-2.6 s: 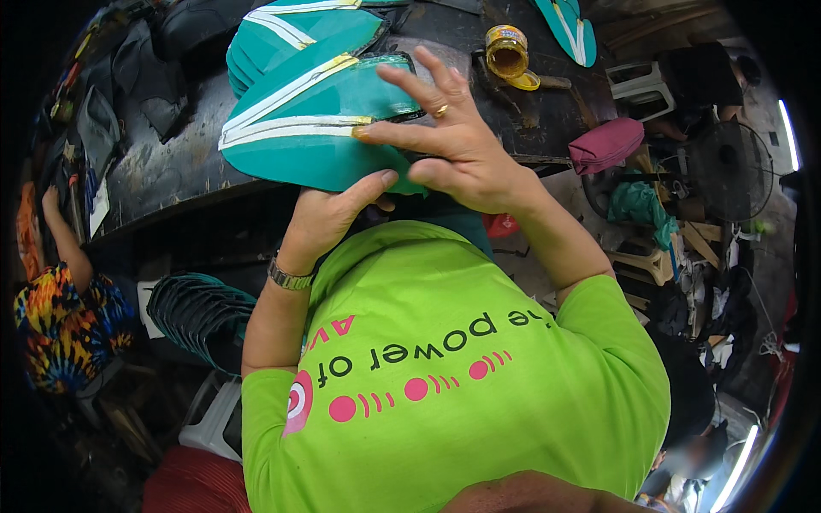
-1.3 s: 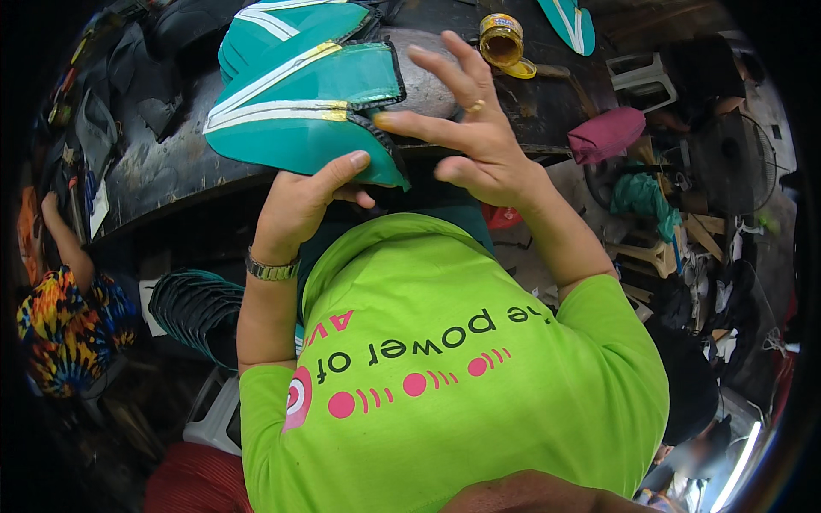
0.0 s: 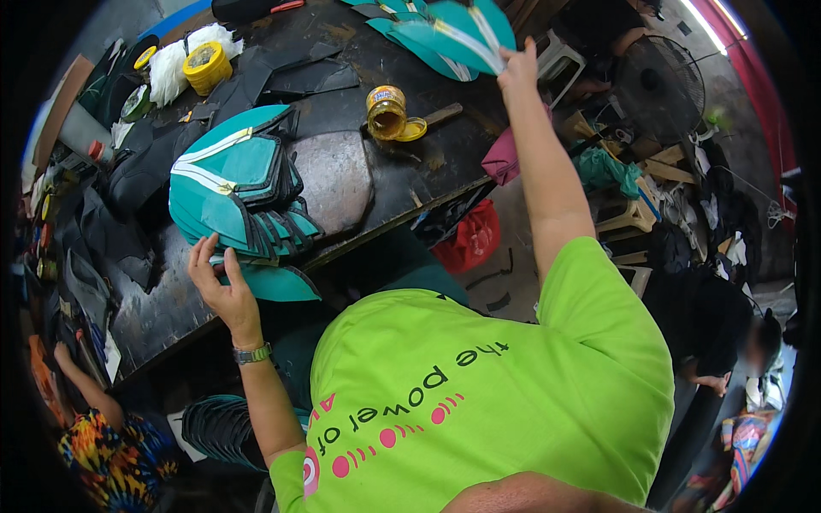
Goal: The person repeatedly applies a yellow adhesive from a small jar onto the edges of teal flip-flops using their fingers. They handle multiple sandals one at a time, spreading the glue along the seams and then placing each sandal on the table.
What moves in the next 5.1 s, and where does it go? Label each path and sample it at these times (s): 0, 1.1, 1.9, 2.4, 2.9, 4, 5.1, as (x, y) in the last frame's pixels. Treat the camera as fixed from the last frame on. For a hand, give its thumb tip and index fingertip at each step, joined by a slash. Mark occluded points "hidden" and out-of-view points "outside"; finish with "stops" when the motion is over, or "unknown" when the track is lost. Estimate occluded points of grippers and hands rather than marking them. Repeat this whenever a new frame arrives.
teal shoe piece with white V stripes: (464, 35) (460, 86) stops
teal shoe piece with white V stripes: (231, 167) (234, 165) (220, 151) (329, 269) (352, 276) (348, 285) (275, 233)
left hand: (228, 252)/(213, 236) (216, 172)/(212, 146) (211, 132)/(190, 104) (270, 243)/(268, 217) (303, 247)/(282, 203) (284, 242)/(281, 214) (313, 265)/(287, 228)
right hand: (498, 49)/(527, 35) (397, 109)/(380, 104) (387, 170)/(391, 127) (354, 179)/(331, 146) (316, 183)/(276, 188) (345, 244)/(321, 203) (386, 162)/(388, 120)

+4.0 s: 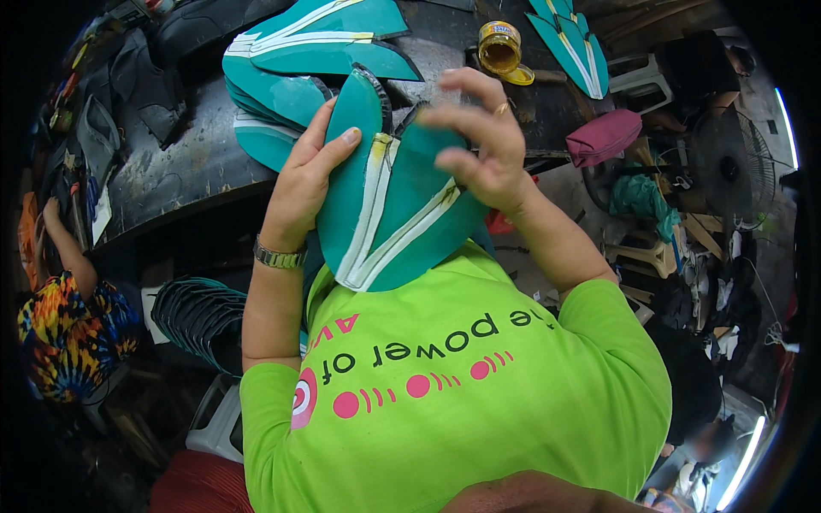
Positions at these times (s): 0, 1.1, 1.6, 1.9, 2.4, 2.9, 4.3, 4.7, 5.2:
teal shoe piece with white V stripes: (400, 199) (338, 116) (347, 115) (339, 116) (344, 110) (324, 102) (327, 124) (323, 120) (313, 124)
left hand: (354, 126)/(354, 99) (372, 164)/(355, 115) (392, 164)/(372, 119) (383, 162)/(373, 131) (353, 162)/(355, 112) (335, 147)/(335, 96) (381, 172)/(382, 156) (380, 164)/(376, 141) (372, 161)/(369, 135)
right hand: (431, 151)/(428, 97) (476, 94)/(493, 56) (448, 110)/(425, 81) (411, 129)/(389, 91) (431, 146)/(407, 124) (462, 216)/(456, 148) (481, 85)/(497, 73) (429, 112)/(408, 81) (393, 153)/(375, 114)

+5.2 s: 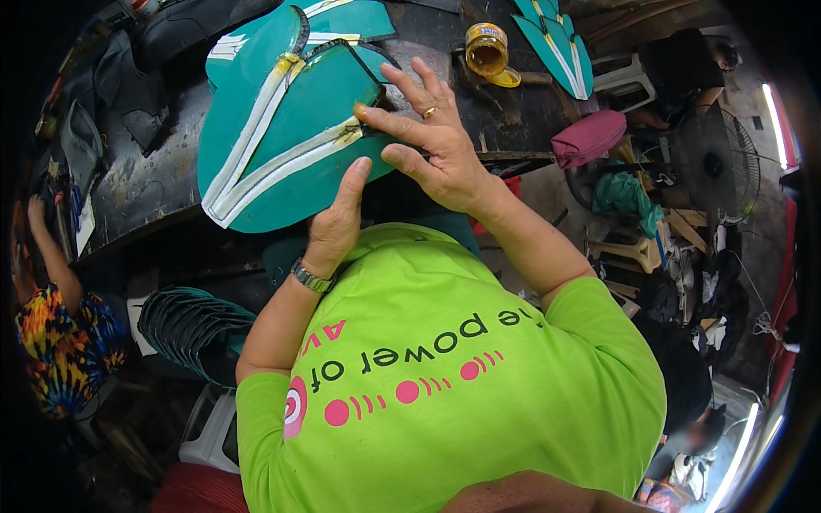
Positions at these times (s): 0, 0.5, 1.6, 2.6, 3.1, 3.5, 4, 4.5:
teal shoe piece with white V stripes: (298, 128) (302, 115) (315, 118) (325, 98) (331, 62) (467, 83) outside outside
left hand: (357, 166)/(354, 139) (359, 162)/(365, 146) (363, 173)/(366, 154) (328, 154)/(351, 133) (350, 164)/(349, 145) (353, 129)/(358, 81) (258, 136)/(235, 113) (272, 144)/(243, 123)
right hand: (380, 159)/(361, 119) (388, 169)/(373, 138) (388, 165)/(358, 127) (427, 232)/(396, 188) (469, 86)/outside (533, 69)/outside outside outside

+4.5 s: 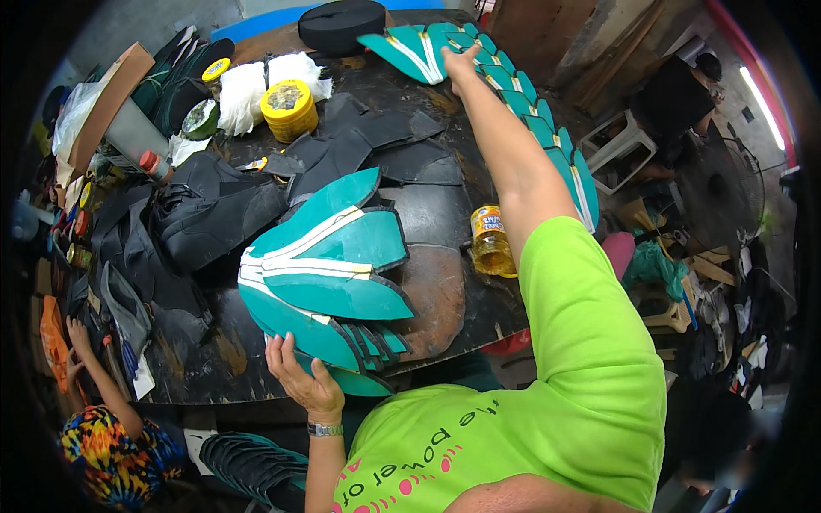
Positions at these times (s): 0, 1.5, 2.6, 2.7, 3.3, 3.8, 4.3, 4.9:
teal shoe piece with white V stripes: (327, 254) (329, 213) (424, 392) (426, 392) (427, 393) (421, 401) (417, 391) (353, 357)
left hand: (317, 358)/(286, 334) (340, 214)/(313, 167) (398, 376)/(372, 310) (400, 377)/(377, 313) (399, 375)/(382, 318) (383, 369)/(374, 320) (374, 357)/(369, 311) (407, 369)/(394, 339)
right hand: (442, 50)/(476, 45) (482, 290)/(492, 254) (449, 325)/(396, 305) (441, 329)/(392, 311) (431, 369)/(407, 342) (423, 401)/(408, 386) (449, 399)/(430, 379) (419, 379)/(460, 294)

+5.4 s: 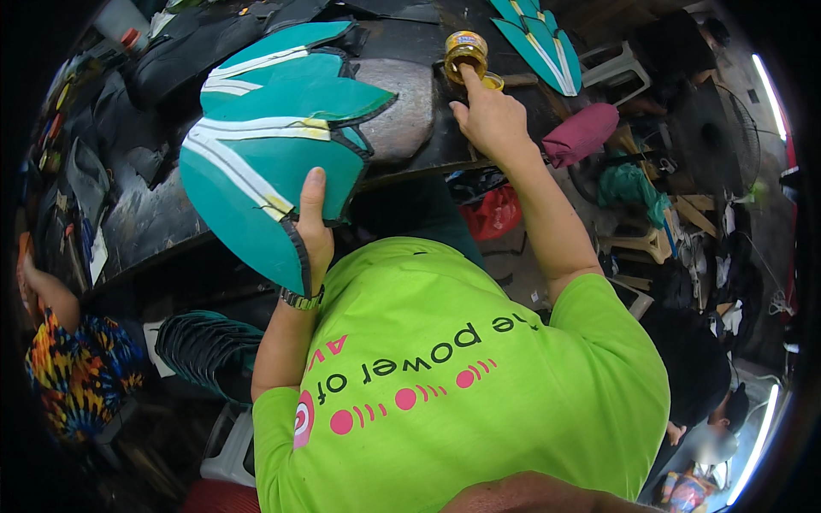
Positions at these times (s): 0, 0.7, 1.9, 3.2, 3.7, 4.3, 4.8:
teal shoe piece with white V stripes: (280, 167) (295, 162) (291, 154) (296, 146) (288, 148) (294, 151) (292, 142)
left hand: (316, 173)/(290, 146) (330, 175)/(324, 145) (384, 202)/(361, 163) (357, 181)/(358, 167) (354, 185)/(355, 166) (365, 207)/(366, 182) (354, 205)/(344, 195)
right hand: (456, 105)/(468, 71) (355, 183)/(336, 135) (372, 166)/(401, 75) (417, 143)/(395, 109) (374, 185)/(365, 115) (369, 207)/(342, 162) (457, 103)/(464, 81)

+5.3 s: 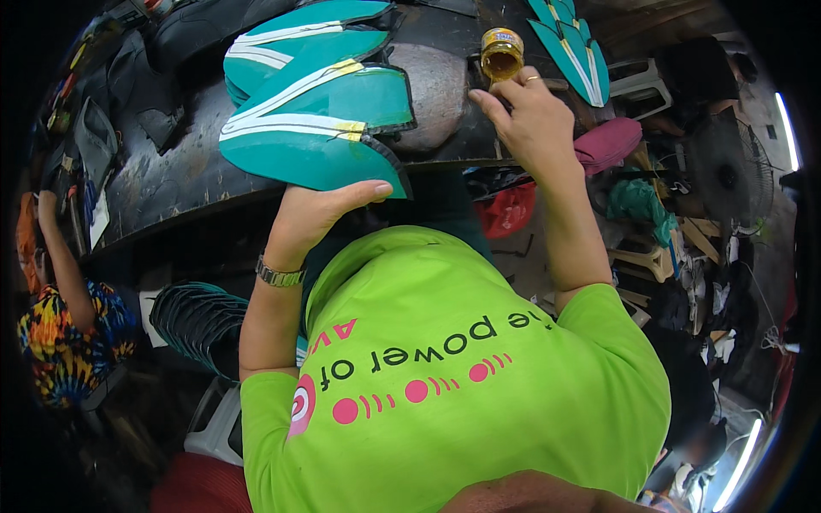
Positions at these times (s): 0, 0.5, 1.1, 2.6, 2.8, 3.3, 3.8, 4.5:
teal shoe piece with white V stripes: (321, 115) (327, 121) (342, 113) outside outside outside hidden hidden
teal shoe piece with white V stripes: (298, 46) (298, 46) (298, 46) (298, 46) (298, 46) (298, 46) (298, 46) (317, 57)
left hand: (382, 189)/(375, 178) (389, 202)/(378, 151) (354, 168)/(377, 142) (260, 112)/(233, 89) (261, 115)/(233, 94) (259, 118)/(231, 99) (243, 110)/(222, 89) (324, 35)/(310, 6)
right hand: (472, 99)/(487, 88) (395, 190)/(364, 162) (432, 247)/(406, 204) outside outside outside outside (476, 111)/(499, 79)

